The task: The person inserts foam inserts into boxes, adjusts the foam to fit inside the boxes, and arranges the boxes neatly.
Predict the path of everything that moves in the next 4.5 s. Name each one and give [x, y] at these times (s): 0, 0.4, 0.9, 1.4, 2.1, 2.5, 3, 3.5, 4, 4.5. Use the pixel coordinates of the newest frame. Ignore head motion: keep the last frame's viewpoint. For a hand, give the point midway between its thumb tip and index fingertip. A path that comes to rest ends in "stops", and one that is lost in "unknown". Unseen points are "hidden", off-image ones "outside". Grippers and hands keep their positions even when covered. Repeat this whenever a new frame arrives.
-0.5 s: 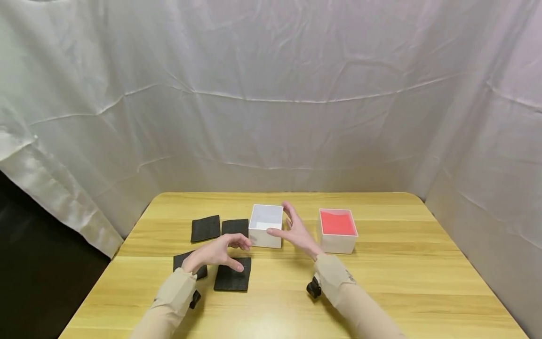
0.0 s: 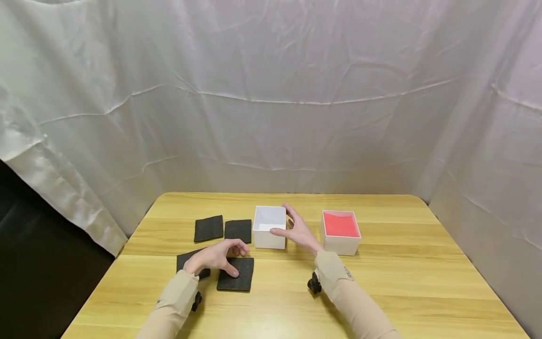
black foam square: [236, 274] [236, 274] [238, 270] [239, 249] [253, 219] [262, 213] [268, 215] [271, 219] stops
left hand: [245, 264] [244, 264] [243, 256] [239, 236] [251, 209] [260, 201] [267, 203] [271, 209] [271, 213] [274, 220]

